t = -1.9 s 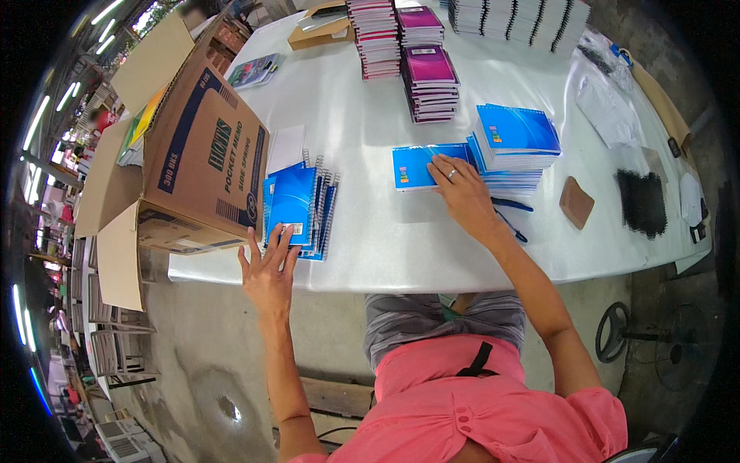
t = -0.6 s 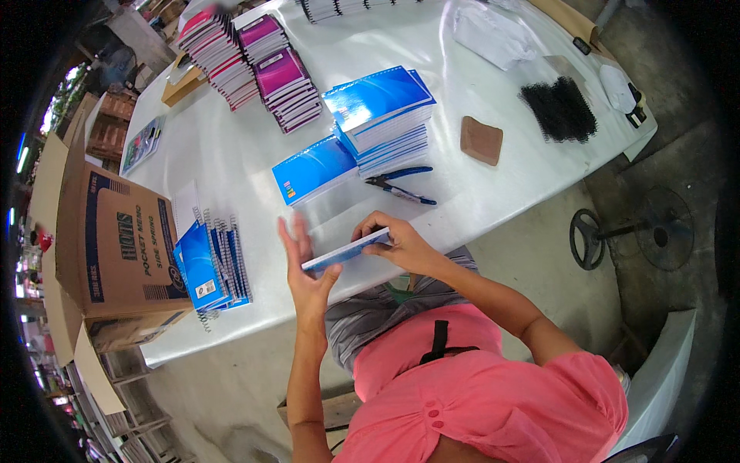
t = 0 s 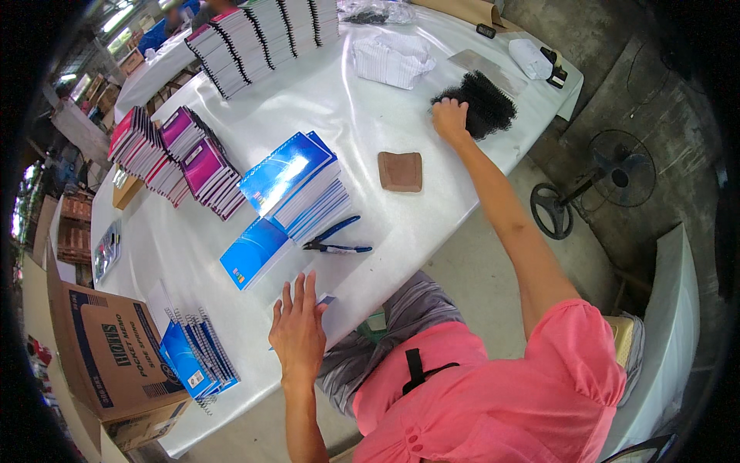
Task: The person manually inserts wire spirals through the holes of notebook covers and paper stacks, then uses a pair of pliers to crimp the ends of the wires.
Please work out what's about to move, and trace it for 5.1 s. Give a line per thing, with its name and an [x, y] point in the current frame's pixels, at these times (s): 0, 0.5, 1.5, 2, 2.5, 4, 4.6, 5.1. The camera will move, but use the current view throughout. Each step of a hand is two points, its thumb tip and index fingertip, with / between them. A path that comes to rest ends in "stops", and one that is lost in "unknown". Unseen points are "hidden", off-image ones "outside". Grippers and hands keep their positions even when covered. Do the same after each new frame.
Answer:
brown rubber pad: [400, 171] [400, 171] [400, 171] [397, 169] [323, 283] [296, 298] [294, 297] [398, 169]
blue pocket notebook: [305, 317] [305, 321] [301, 318] [308, 328] [303, 312] [304, 310] [303, 314] [221, 275]
black wire spiral: [444, 102] [384, 142] [359, 261] [360, 307] [363, 285] [317, 297] [305, 307] [225, 271]
left hand: [319, 306]/[308, 272] [320, 303]/[299, 271] [327, 297]/[310, 264] [341, 322]/[337, 287] [320, 312]/[291, 266] [305, 313]/[243, 284] [296, 323]/[241, 290] [237, 295]/[203, 271]
right hand: [432, 112]/[439, 106] [383, 148]/[375, 145] [331, 294]/[329, 280] [407, 186]/[400, 166] [339, 284]/[321, 277] [316, 285]/[296, 289] [309, 296]/[294, 288] [360, 235]/[348, 215]

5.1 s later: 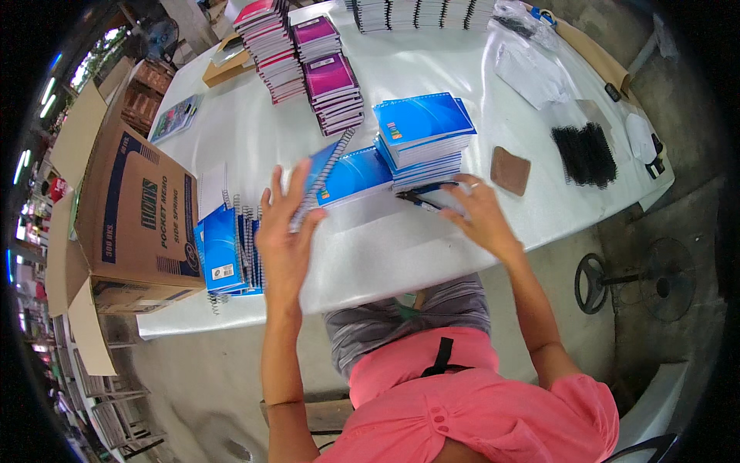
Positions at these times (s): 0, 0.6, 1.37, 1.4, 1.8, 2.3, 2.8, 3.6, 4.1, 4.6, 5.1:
blue-handled pliers: [425, 197] [395, 238] [371, 232] [370, 233] [373, 234] [408, 213] stops
blue pocket notebook: [317, 179] [337, 184] [335, 186] [337, 185] [328, 196] [211, 224] [211, 250] [219, 254] [225, 258] [236, 262] [229, 259]
stack of blue spiral notebooks: [229, 249] [229, 249] [229, 249] [229, 249] [229, 249] [229, 249] [229, 249] [237, 256] stops
black wire spiral: [323, 177] [360, 188] [354, 188] [355, 188] [345, 195] [221, 212] [193, 274] [205, 276] stops
left hand: [325, 206]/[296, 167] [359, 218]/[341, 182] [343, 226]/[335, 185] [342, 227]/[333, 185] [337, 226]/[325, 187] [231, 242]/[200, 210] [166, 240]/[163, 223] [194, 217]/[185, 199] [190, 219]/[216, 223] [199, 226]/[228, 229] [217, 178]/[228, 188]
right hand: [449, 211]/[448, 188] [412, 237]/[405, 221] [382, 251]/[368, 226] [382, 250]/[368, 226] [385, 236]/[368, 234] [331, 250]/[316, 228] [231, 251]/[214, 251] [271, 257]/[260, 232] [243, 226]/[263, 206] [238, 246]/[265, 225] [253, 356]/[242, 345]

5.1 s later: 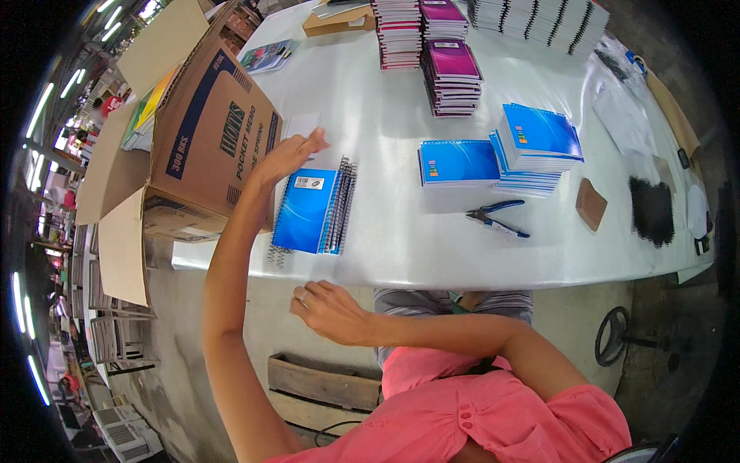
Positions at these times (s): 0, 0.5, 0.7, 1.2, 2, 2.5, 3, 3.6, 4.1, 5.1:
blue pocket notebook: [458, 161] [458, 161] [458, 161] [435, 169] [433, 166] [402, 225] [450, 246] [442, 243] [426, 252] [434, 248]
black wire spiral: hidden hidden hidden hidden hidden hidden hidden hidden [636, 190] [523, 240]
left hand: [317, 124]/[320, 139] [343, 150]/[313, 169] [312, 133]/[312, 130] [383, 197]/[411, 205] [396, 201]/[424, 205] [387, 206]/[408, 205] [444, 255]/[453, 227] [474, 251]/[488, 205] [463, 259]/[487, 235] [483, 255]/[486, 218]
right hand: [304, 315]/[296, 301] [306, 265]/[300, 258] [361, 265]/[351, 253] [459, 191]/[451, 169] [458, 189]/[452, 169] [432, 249]/[421, 230] [494, 256]/[494, 223] [470, 253]/[475, 235] [627, 189]/[638, 186] [513, 243]/[510, 233]

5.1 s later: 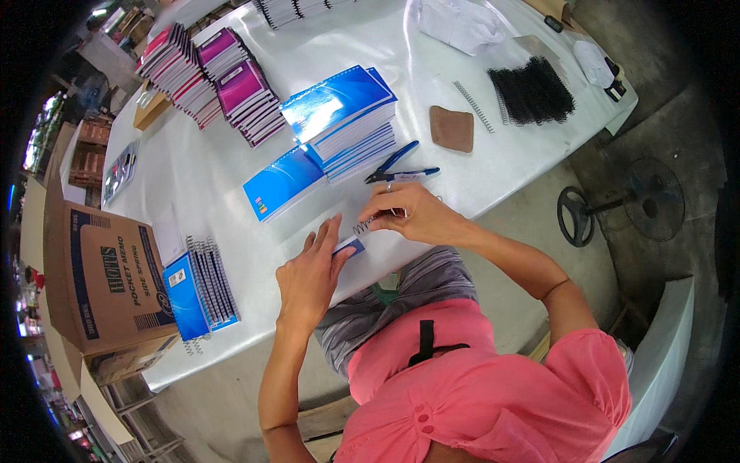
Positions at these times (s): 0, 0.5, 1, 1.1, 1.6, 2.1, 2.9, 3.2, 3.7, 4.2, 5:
brown rubber pad: [451, 128] [451, 128] [451, 128] [451, 128] [444, 128] [362, 228] [361, 235] [352, 242] [337, 242] [325, 244] [460, 123]
blue pocket notebook: [330, 258] [329, 258] [323, 262] [325, 262] [324, 279] [329, 267] [330, 263] [333, 263] [330, 265] [334, 268] [240, 209]
black wire spiral: [379, 218] [385, 208] [391, 215] [398, 220] [389, 256] [384, 249] [387, 240] [376, 245] [357, 257] [343, 261] [244, 199]
left hand: [352, 253]/[335, 217] [353, 248]/[342, 212] [359, 240]/[354, 200] [360, 248]/[351, 208] [360, 277]/[363, 231] [339, 271]/[325, 231] [347, 270]/[325, 216] [337, 274]/[316, 214] [334, 271]/[270, 222] [337, 275]/[267, 232] [248, 230]/[223, 193]
right hand: [371, 227]/[361, 219] [371, 233]/[363, 223] [367, 240]/[363, 230] [371, 247]/[367, 232] [448, 154]/[434, 122] [379, 250]/[348, 243] [378, 241]/[337, 236] [369, 249]/[327, 245] [346, 255]/[323, 245] [335, 259]/[312, 246] [411, 179]/[406, 158]

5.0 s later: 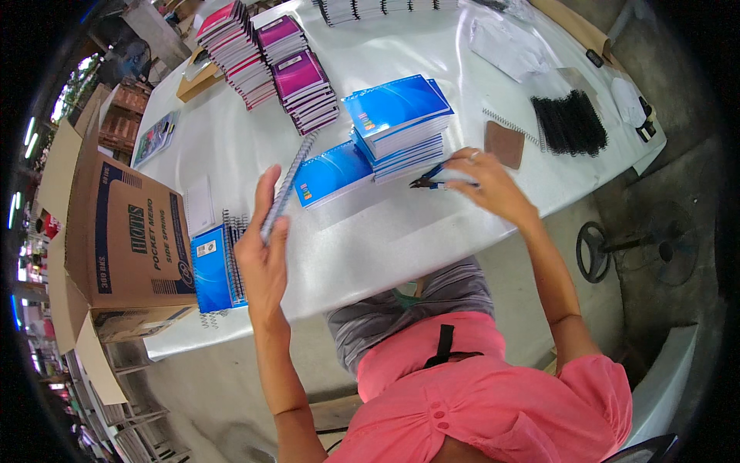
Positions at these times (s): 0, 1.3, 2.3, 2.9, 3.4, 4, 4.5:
blue-handled pliers: [439, 178] [375, 221] [436, 185] [443, 184] stops
blue pocket notebook: [286, 191] [308, 203] [210, 272] [210, 272] [204, 270] stops
blue pocket notebook: [333, 172] [333, 172] [330, 171] [369, 240] [370, 248] [369, 247] [362, 249]
black wire spiral: [290, 182] [326, 196] [227, 264] [227, 264] [223, 238] [223, 265] [223, 265]
left hand: [292, 212]/[271, 172] [318, 231]/[300, 192] [349, 191]/[336, 156] [354, 280]/[314, 224] [246, 247]/[226, 213] [354, 287]/[278, 225] [377, 241]/[367, 200]
right hand: [451, 190]/[448, 168] [386, 227]/[378, 214] [446, 198]/[441, 174] [388, 237]/[385, 230] [385, 253]/[381, 243] [382, 250]/[375, 237] [400, 237]/[386, 218]

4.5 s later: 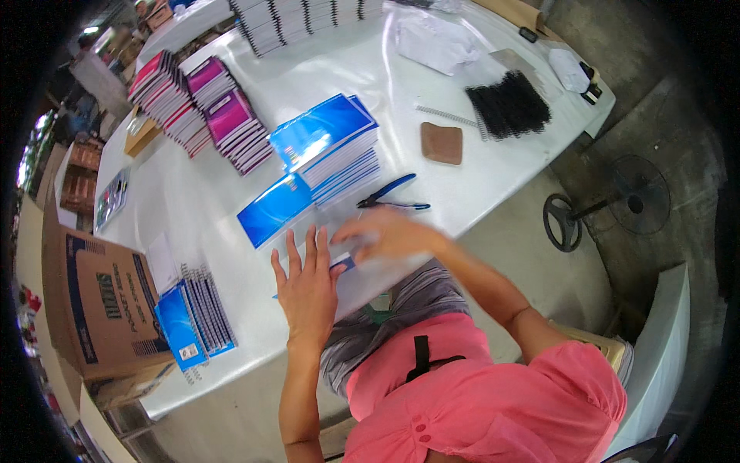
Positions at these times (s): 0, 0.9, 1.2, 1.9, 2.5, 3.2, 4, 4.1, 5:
brown rubber pad: [442, 142] [442, 142] [442, 142] [442, 142] [444, 143] [354, 254] [335, 250] [339, 237] [324, 248]
black wire spiral: [446, 115] [377, 232] [385, 230] [386, 236] [384, 267] [378, 264] [348, 262] [338, 254] [319, 264]
left hand: [335, 265]/[317, 228] [345, 263]/[322, 230] [346, 262]/[323, 228] [347, 262]/[330, 226] [356, 287]/[359, 254] [339, 292]/[309, 234] [322, 279]/[263, 231] [322, 276]/[253, 235] [314, 281]/[266, 248]
right hand: [357, 257]/[341, 241] [369, 243]/[354, 230] [361, 248]/[346, 238] [361, 259]/[358, 243] [461, 162]/[457, 140] [383, 258]/[357, 251] [362, 245]/[343, 237] [364, 235]/[342, 232] [360, 247]/[336, 234]

